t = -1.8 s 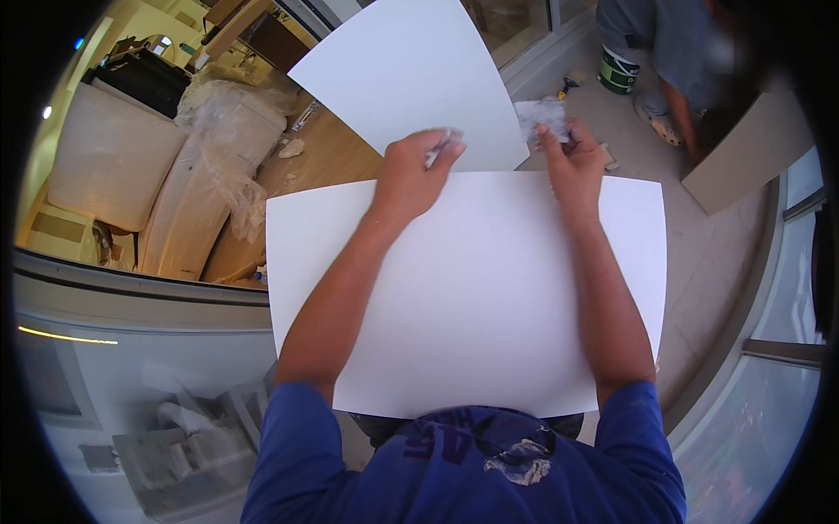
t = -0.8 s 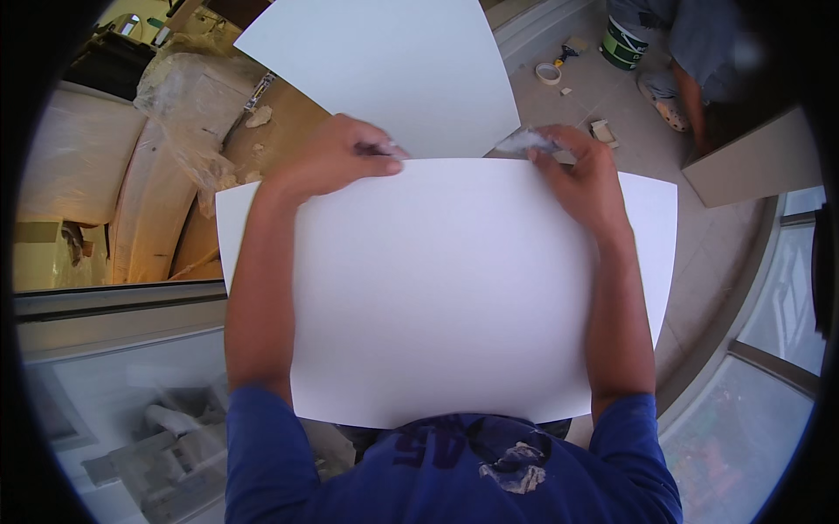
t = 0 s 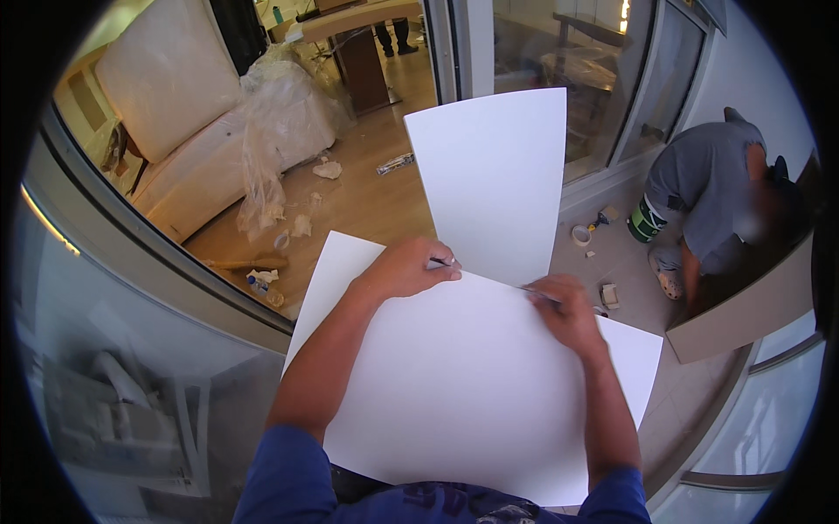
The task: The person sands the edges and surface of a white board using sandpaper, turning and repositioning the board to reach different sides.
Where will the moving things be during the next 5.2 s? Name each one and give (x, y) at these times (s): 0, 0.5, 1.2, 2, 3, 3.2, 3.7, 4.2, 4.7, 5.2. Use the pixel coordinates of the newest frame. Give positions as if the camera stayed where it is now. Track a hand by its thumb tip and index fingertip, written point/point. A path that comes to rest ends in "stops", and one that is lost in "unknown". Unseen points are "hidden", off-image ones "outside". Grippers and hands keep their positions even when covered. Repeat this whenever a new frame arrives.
large white board: (461, 383) (462, 388) (450, 379) (450, 379) (510, 396) (504, 393) (483, 386) (465, 379) (452, 377) (490, 385)
small gray sandpaper piece: (537, 293) (561, 301) (520, 281) (409, 237) (681, 363) (691, 366) (643, 341) (452, 262) (374, 228) (407, 231)
left hand: (461, 276)/(453, 268) (469, 275)/(461, 268) (361, 196)/(351, 212) (322, 180)/(344, 189) (383, 211)/(378, 219) (375, 217)/(371, 219) (352, 213)/(356, 216) (351, 186)/(362, 199) (344, 180)/(359, 193) (352, 184)/(363, 187)
right hand: (538, 299)/(536, 292) (562, 307)/(563, 300) (512, 282)/(511, 275) (410, 245)/(408, 242) (675, 361)/(679, 351) (690, 365)/(696, 358) (640, 357)/(645, 335) (462, 285)/(457, 254) (383, 242)/(376, 220) (422, 261)/(410, 231)

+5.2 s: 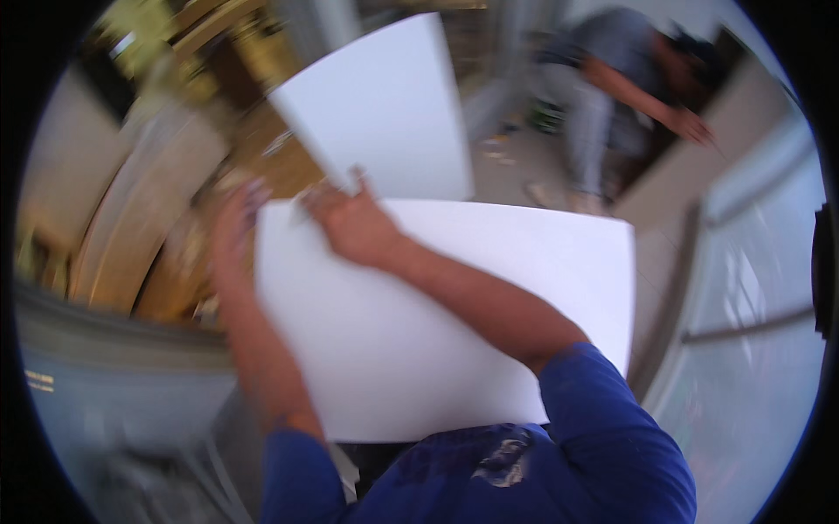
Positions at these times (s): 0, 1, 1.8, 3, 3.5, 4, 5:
large white board: (446, 314) (456, 301) (463, 323) (477, 310) (488, 326) (422, 328) (419, 331)
small gray sandpaper piece: (305, 200) (596, 219) (420, 171) (423, 175) (437, 188) (406, 216) (401, 260)
left hand: (244, 181)/(256, 180) (284, 152)/(292, 141) (525, 447)/(533, 437) (527, 458)/(534, 446) (429, 313)/(429, 279) (284, 319)/(255, 301) (271, 423)/(270, 406)
right hand: (330, 222)/(309, 200) (592, 242)/(594, 218) (421, 189)/(414, 184) (422, 195)/(415, 185) (445, 212)/(439, 193) (434, 228)/(410, 216) (410, 258)/(398, 238)

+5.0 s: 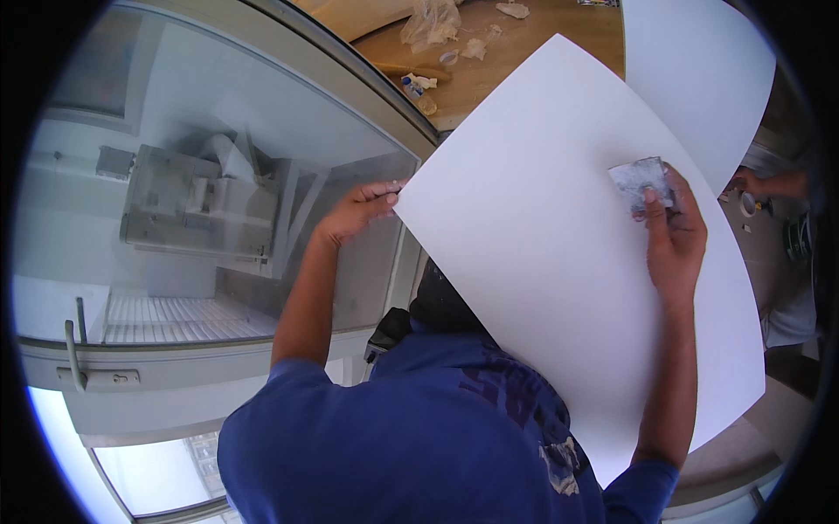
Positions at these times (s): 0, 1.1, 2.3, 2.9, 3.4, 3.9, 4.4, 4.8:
large white board: (583, 255) (580, 254) (593, 249) (607, 240) stops
small gray sandpaper piece: (641, 185) (400, 218) (446, 160) (541, 59) (544, 35) (546, 28) (537, 33) (540, 36)
left hand: (395, 197)/(408, 185) (385, 228)/(402, 201) (438, 190)/(448, 142) (536, 73)/(528, 36) (553, 41)/(544, 49) (548, 38)/(543, 44) (545, 43)/(540, 48) (548, 46)/(542, 52)
right hand: (650, 191)/(653, 166) (660, 203)/(660, 193) (703, 198)/(713, 184) (691, 195)/(702, 178) (688, 192)/(698, 176) stops

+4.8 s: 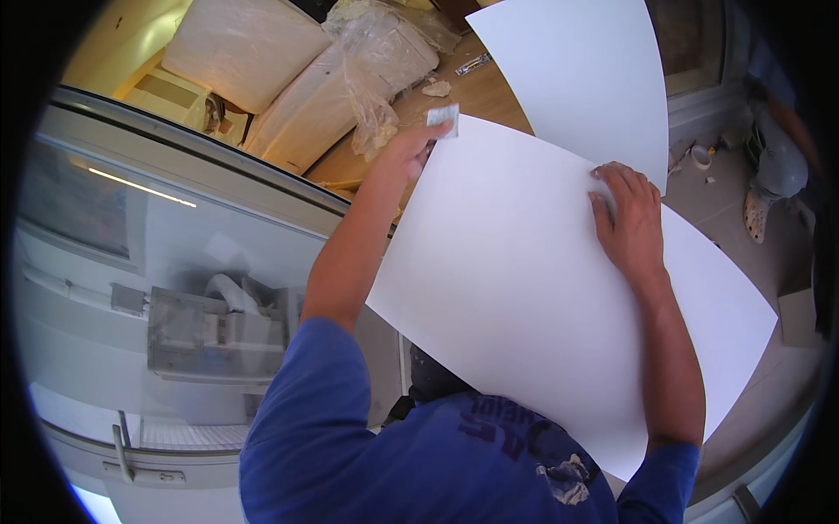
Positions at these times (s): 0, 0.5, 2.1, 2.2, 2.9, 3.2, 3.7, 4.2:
large white board: (551, 282) (551, 284) (529, 297) (530, 296) (541, 297) (544, 295) (540, 295) (530, 303)
small gray sandpaper piece: (443, 122) (394, 235) (378, 257) (377, 265) (375, 270) (370, 276) (392, 237) (406, 189)
left hand: (450, 129)/(451, 134) (400, 236)/(404, 229) (384, 261)/(388, 252) (382, 269)/(385, 260) (381, 277)/(381, 269) (380, 279)/(379, 274) (402, 242)/(400, 234) (415, 195)/(412, 190)
right hand: (604, 197)/(604, 175) (611, 199)/(610, 176) (603, 188)/(606, 166) (605, 188)/(608, 166) (616, 186)/(622, 161) (614, 187)/(620, 161) (619, 190)/(626, 163) (607, 189)/(608, 165)

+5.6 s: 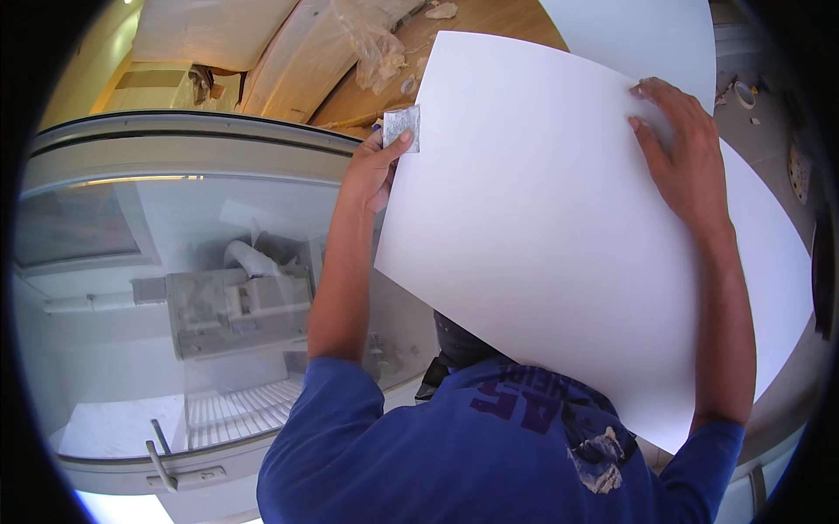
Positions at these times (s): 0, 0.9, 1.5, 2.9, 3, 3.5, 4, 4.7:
large white board: (577, 229) (585, 234) (593, 235) (538, 261) (524, 263) (514, 265) (537, 250) (610, 235)
small gray sandpaper piece: (401, 130) (435, 47) (434, 98) (378, 265) (378, 265) (383, 260) (394, 243) (423, 209)
left hand: (412, 128)/(412, 124) (441, 47)/(441, 53) (438, 109)/(426, 92) (380, 274)/(386, 254) (381, 274)/(388, 253) (386, 266)/(393, 249) (400, 253)/(395, 241) (424, 221)/(427, 217)
right hand: (645, 118)/(645, 91) (646, 117)/(644, 90) (651, 118)/(648, 90) (453, 190)/(424, 162) (441, 209)/(412, 189) (428, 244)/(409, 237) (516, 186)/(484, 171) (753, 135)/(759, 150)

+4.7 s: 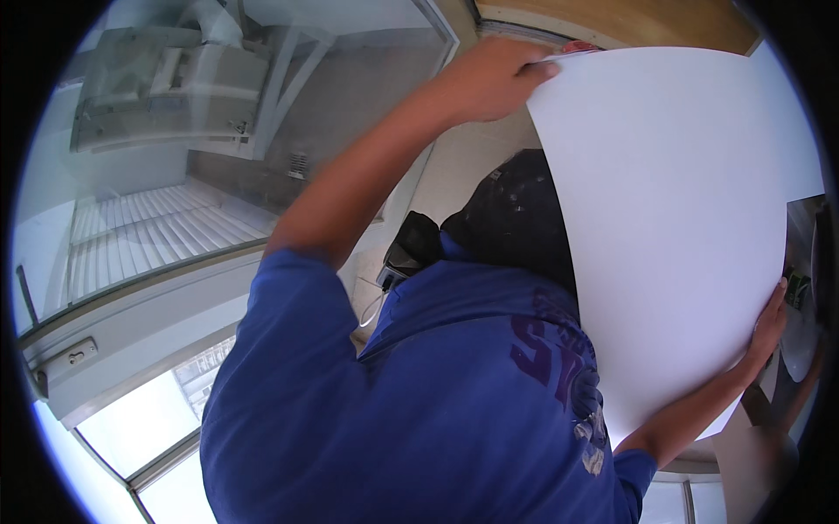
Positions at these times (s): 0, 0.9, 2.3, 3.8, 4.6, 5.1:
large white board: (675, 229) (680, 231) (665, 215) (660, 226) (662, 225) (657, 215)
small gray sandpaper piece: (557, 58) (711, 50) (490, 65) hidden hidden hidden
left hand: (557, 71)/(544, 66) (698, 57)/(672, 48) (482, 81)/(481, 73) (371, 270)/(376, 268) (541, 56)/(541, 49) (534, 58)/(529, 62)
right hand: (781, 280)/(770, 284) (783, 291)/(764, 306) (773, 270)/(758, 283) (771, 272)/(773, 266) (777, 264)/(771, 266) (783, 275)/(771, 278)

